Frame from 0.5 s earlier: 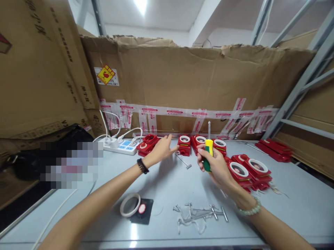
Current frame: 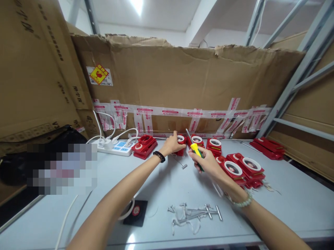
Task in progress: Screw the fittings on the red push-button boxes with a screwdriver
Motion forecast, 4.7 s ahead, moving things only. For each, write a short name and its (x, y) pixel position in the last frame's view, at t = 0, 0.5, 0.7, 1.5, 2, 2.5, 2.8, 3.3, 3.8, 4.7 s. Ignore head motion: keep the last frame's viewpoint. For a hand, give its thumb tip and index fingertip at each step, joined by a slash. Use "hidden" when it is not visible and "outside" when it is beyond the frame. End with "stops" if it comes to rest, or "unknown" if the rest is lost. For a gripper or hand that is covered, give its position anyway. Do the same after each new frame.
green and yellow screwdriver: (195, 149) (195, 148) (195, 147) (197, 147) (180, 158) (202, 185) (203, 173) (195, 159) (198, 161) (194, 163)
red push-button box with white ring: (181, 144) (178, 146) (170, 147) (155, 143) (143, 138) (148, 157) (149, 161) (144, 163) stops
small metal hammer with string: (182, 165) (182, 165) (181, 168) (180, 180) (178, 168) (205, 206) (203, 204) stops
left hand: (185, 146)/(178, 134) (174, 142)/(168, 134) (174, 150)/(164, 134) (161, 155)/(154, 132) (154, 148)/(141, 132) (155, 173)/(151, 145) (155, 178)/(152, 148) (151, 178)/(148, 150) (150, 176)/(142, 154) (151, 179)/(143, 156)
right hand: (189, 153)/(190, 152) (182, 156)/(189, 153) (183, 154)/(190, 153) (186, 158)/(190, 155) (180, 169)/(180, 166) (209, 212)/(206, 198) (203, 186)/(201, 179) (201, 161)/(199, 158) (203, 154)/(201, 153) (202, 158)/(199, 156)

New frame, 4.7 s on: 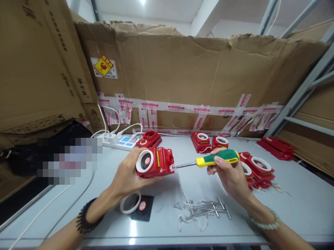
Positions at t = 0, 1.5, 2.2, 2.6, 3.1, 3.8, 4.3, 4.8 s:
green and yellow screwdriver: (206, 161) (202, 162) (203, 162) (217, 155) (181, 172) (215, 191) (199, 202) (204, 198)
left hand: (159, 176)/(150, 152) (160, 173)/(151, 152) (159, 173)/(151, 152) (158, 172)/(150, 151) (156, 168)/(147, 148) (155, 169)/(147, 148) (156, 170)/(148, 150) (159, 174)/(152, 152)
right hand: (214, 156)/(211, 154) (210, 159)/(212, 157) (210, 164)/(213, 157) (227, 150)/(228, 152) (180, 177)/(182, 175) (204, 211)/(205, 213) (199, 225)/(190, 202) (199, 219)/(189, 198)

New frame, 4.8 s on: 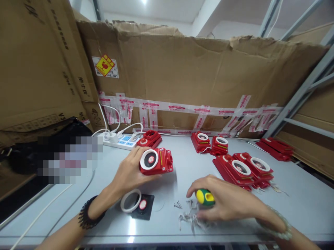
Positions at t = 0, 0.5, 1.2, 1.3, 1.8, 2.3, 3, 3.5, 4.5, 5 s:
green and yellow screwdriver: (204, 197) (209, 156) (202, 145) (198, 146) (195, 145) (192, 145) (186, 144) stops
red push-button box with white ring: (156, 161) (170, 169) (171, 169) (172, 171) (173, 172) stops
left hand: (160, 173)/(153, 152) (174, 182)/(168, 158) (177, 178)/(177, 161) (178, 179)/(177, 162) (179, 181)/(180, 163) stops
right hand: (200, 218)/(190, 197) (195, 154)/(197, 157) (198, 131)/(204, 140) (194, 132)/(200, 139) (192, 133)/(196, 139) (188, 133)/(193, 139) (181, 136)/(187, 135) (181, 140)/(186, 137) (183, 134)/(188, 131) (185, 138)/(186, 133)

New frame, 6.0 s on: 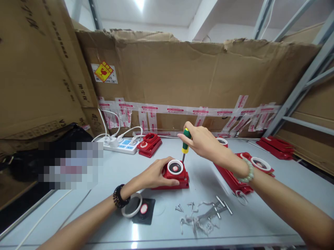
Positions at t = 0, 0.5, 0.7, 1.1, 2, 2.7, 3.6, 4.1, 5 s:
green and yellow screwdriver: (185, 145) (185, 146) (185, 145) (185, 145) (186, 145) (186, 145) (195, 144) (191, 145) (190, 145)
right hand: (182, 135)/(186, 134) (185, 138)/(185, 132) (182, 139)/(185, 135) (184, 140)/(185, 132) (179, 142)/(185, 134) (186, 140)/(186, 131) (194, 137)/(195, 130) (190, 137)/(192, 132) (188, 138)/(190, 132)

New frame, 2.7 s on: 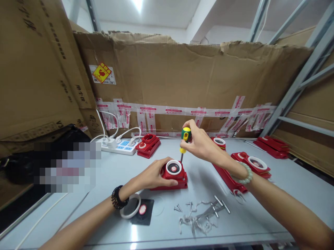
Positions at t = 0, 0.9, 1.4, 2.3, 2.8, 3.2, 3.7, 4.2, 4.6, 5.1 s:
green and yellow screwdriver: (184, 145) (193, 144) (189, 145) (188, 145) (184, 145) (185, 146) (185, 146) (199, 157) (199, 169) (200, 159)
silver screw: hidden hidden hidden hidden hidden hidden hidden (186, 180) (182, 198) (184, 207)
left hand: (178, 184)/(178, 167) (178, 184)/(179, 167) (178, 184)/(178, 167) (178, 184)/(178, 167) (178, 184)/(178, 167) (178, 184)/(178, 168) (178, 184)/(178, 168) (178, 183)/(177, 161) (189, 196)/(182, 188) (181, 185)/(181, 165)
right hand: (183, 141)/(184, 132) (191, 137)/(193, 131) (188, 138)/(190, 133) (186, 138)/(187, 133) (184, 141)/(183, 133) (184, 139)/(183, 133) (185, 140)/(184, 132) (200, 145)/(203, 136) (199, 154)/(203, 147) (201, 148)/(203, 140)

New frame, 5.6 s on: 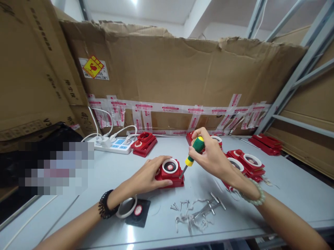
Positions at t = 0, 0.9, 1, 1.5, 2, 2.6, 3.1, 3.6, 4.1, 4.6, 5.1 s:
green and yellow screwdriver: (190, 158) (183, 153) (181, 153) (185, 160) (185, 160) (185, 161) (183, 161) (187, 160) stops
right hand: (193, 148)/(194, 140) (179, 153)/(179, 145) (177, 155)/(176, 147) (180, 151)/(188, 150) (181, 149)/(187, 148) (185, 153)/(188, 152) (182, 155)/(187, 151) (182, 146)/(190, 144) (183, 147)/(189, 147) (185, 149)/(188, 148) (186, 151)/(187, 148)

